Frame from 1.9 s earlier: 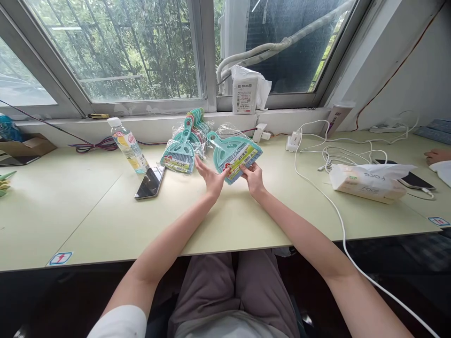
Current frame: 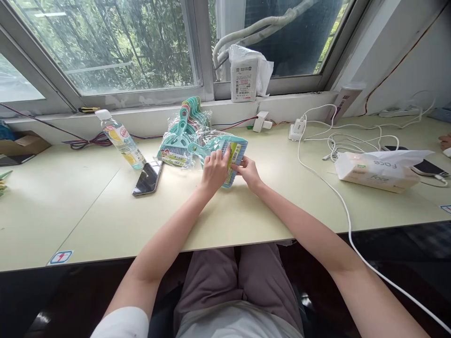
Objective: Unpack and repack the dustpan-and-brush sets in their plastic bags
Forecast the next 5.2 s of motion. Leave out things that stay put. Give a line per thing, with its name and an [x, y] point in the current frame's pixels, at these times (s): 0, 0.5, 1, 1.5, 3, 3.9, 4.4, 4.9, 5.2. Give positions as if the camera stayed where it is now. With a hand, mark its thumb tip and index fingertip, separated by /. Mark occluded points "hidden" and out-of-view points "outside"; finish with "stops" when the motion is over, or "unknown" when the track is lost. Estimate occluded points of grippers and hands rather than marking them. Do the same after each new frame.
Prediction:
teal plastic dustpan: [226, 158] [222, 161] [220, 161] [220, 162] [239, 143] [236, 143] [219, 146] [223, 151] [227, 152]
small teal hand brush: [223, 156] [218, 158] [216, 158] [216, 159] [236, 139] [233, 140] [217, 142] [221, 147] [225, 148]
colorful paper label card: [231, 161] [229, 163] [227, 164] [227, 164] [242, 150] [241, 152] [223, 153] [225, 159] [229, 161]
clear plastic bag: [214, 152] [210, 155] [209, 157] [209, 158] [235, 139] [235, 141] [219, 146] [223, 151] [227, 152]
left hand: [226, 162]/[230, 149] [222, 161]/[225, 148] [222, 161]/[223, 148] [222, 162]/[224, 148] [220, 149]/[208, 142] [232, 159]/[232, 155] [210, 156]/[209, 148] unknown
right hand: [229, 163]/[232, 158] [226, 166]/[228, 161] [225, 168]/[227, 161] [224, 168]/[227, 162] [243, 151]/[246, 149] [242, 154]/[244, 151] [257, 151]/[250, 144] [243, 155]/[239, 155] [246, 153]/[242, 151]

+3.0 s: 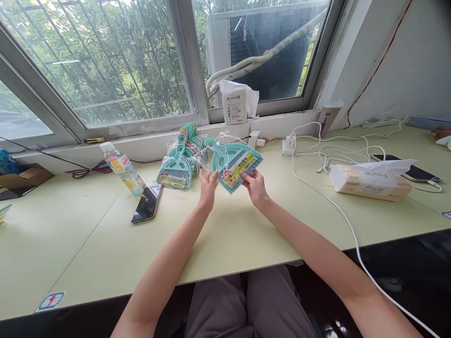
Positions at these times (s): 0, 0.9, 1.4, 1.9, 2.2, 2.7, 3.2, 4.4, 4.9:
teal plastic dustpan: [235, 163] [233, 163] [217, 166] [221, 172] [225, 172] [230, 173] [233, 169] [225, 172] [218, 177]
small teal hand brush: [233, 160] [230, 161] [215, 162] [219, 168] [223, 168] [229, 169] [232, 165] [225, 168] [218, 173]
colorful paper label card: [239, 170] [239, 172] [221, 172] [224, 179] [228, 180] [231, 181] [234, 176] [223, 181] [218, 186]
clear plastic bag: [231, 160] [232, 162] [217, 166] [221, 172] [225, 172] [230, 173] [233, 169] [225, 172] [218, 177]
left hand: [218, 171]/[206, 164] [230, 179]/[230, 174] [209, 177]/[208, 169] unknown
right hand: [240, 171]/[243, 168] [239, 174]/[242, 170] [254, 169]/[247, 163] [241, 174]/[237, 174] [244, 172]/[240, 170] [245, 174]/[246, 164] [249, 168]/[251, 161] [233, 189]/[237, 172] [229, 192]/[233, 182]

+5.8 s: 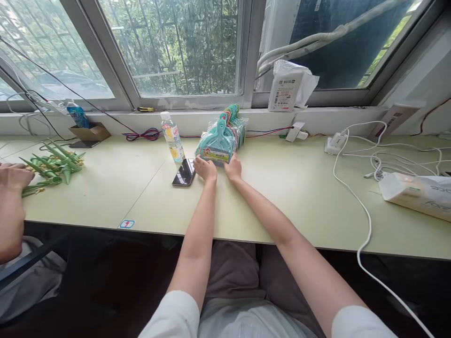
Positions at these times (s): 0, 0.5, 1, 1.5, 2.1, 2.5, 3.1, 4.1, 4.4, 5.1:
teal plastic dustpan: [217, 145] [214, 144] [211, 142] [211, 145] [210, 146] [210, 146] hidden [230, 144] [248, 153] [253, 154]
small teal hand brush: [218, 142] [215, 140] [212, 139] [212, 141] [212, 142] [212, 142] hidden [232, 140] [252, 151] [254, 151]
colorful paper label card: [215, 154] [211, 152] [208, 150] [208, 152] [207, 153] [207, 153] hidden [224, 152] [241, 160] [250, 165]
clear plastic bag: [217, 145] [214, 144] [211, 142] [211, 145] [210, 146] [210, 146] hidden [229, 144] [247, 153] [251, 154]
left hand: [206, 162]/[201, 156] [213, 161]/[211, 155] [217, 162]/[209, 153] [213, 161]/[198, 152] [205, 157]/[205, 150] [208, 153]/[203, 149] unknown
right hand: [226, 162]/[231, 155] [220, 161]/[229, 150] [238, 183]/[232, 179] [236, 183]/[231, 181] [249, 172]/[242, 170] [251, 169]/[244, 168] [252, 171]/[243, 169] [248, 166]/[243, 165] [256, 159]/[259, 154] unknown

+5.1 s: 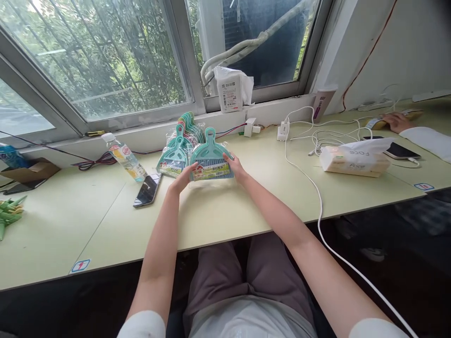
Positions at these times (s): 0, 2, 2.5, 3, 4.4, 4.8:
teal plastic dustpan: [211, 159] [221, 156] [214, 158] [222, 170] [223, 174] [218, 176]
small teal hand brush: [211, 155] [218, 154] [210, 156] [219, 167] [250, 166] [253, 176]
colorful paper label card: [211, 169] [227, 161] [220, 162] [276, 156] [280, 156] [280, 156]
clear plastic bag: [211, 159] hidden [160, 174] stops

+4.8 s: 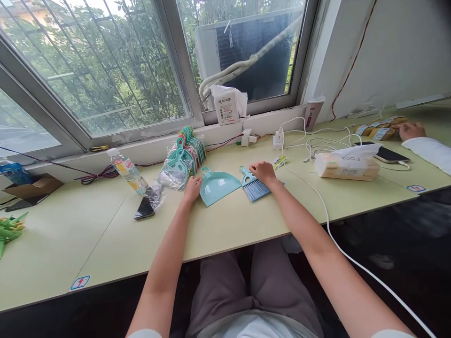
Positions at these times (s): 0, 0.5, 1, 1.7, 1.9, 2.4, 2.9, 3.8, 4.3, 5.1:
teal plastic dustpan: [218, 186] [218, 186] [219, 187] [245, 185] [245, 185] [245, 185] [245, 185] [237, 181] [216, 173] [220, 171]
small teal hand brush: [252, 184] [254, 185] [257, 181] [242, 185] [242, 185] [242, 186] [242, 185] [234, 180] [213, 172] [217, 170]
colorful paper label card: [279, 162] [279, 162] [279, 162] [279, 162] [279, 162] [279, 162] [279, 162] [279, 162] [259, 165] [228, 172]
left hand: [201, 180]/[204, 181] [200, 180]/[203, 182] [202, 181]/[203, 185] [229, 190]/[230, 193] [220, 189]/[225, 183] [217, 187]/[225, 184] [217, 187]/[225, 185] [232, 185]/[232, 178] [213, 178]/[210, 173] [220, 182]/[213, 172]
right hand: [251, 167]/[253, 172] [250, 179]/[254, 177] [247, 177]/[251, 175] [234, 182]/[235, 181] [233, 184]/[235, 182] [232, 186]/[234, 183] [233, 185]/[233, 183] [234, 171]/[234, 169] [255, 171]/[253, 167] [219, 181]/[219, 169]

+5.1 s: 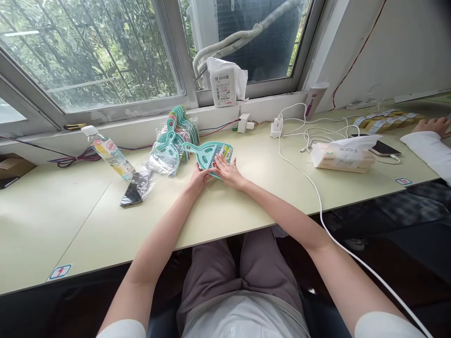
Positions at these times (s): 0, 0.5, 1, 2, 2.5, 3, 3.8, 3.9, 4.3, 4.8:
clear plastic bag: [151, 172] [151, 172] [151, 172] [151, 172] [147, 179] [154, 172] [166, 158] [167, 156] [175, 155] [180, 152]
left hand: [213, 169]/[207, 158] [213, 168]/[206, 159] [213, 169]/[207, 158] [180, 159]/[172, 153] [170, 170]/[161, 164] unknown
right hand: [212, 168]/[212, 156] [212, 168]/[211, 155] [223, 159]/[223, 152] [228, 161]/[227, 157] [228, 161]/[228, 157] [228, 159]/[228, 156] [228, 160]/[226, 157] [228, 160]/[227, 157] [222, 162]/[222, 158] [222, 160]/[223, 158]

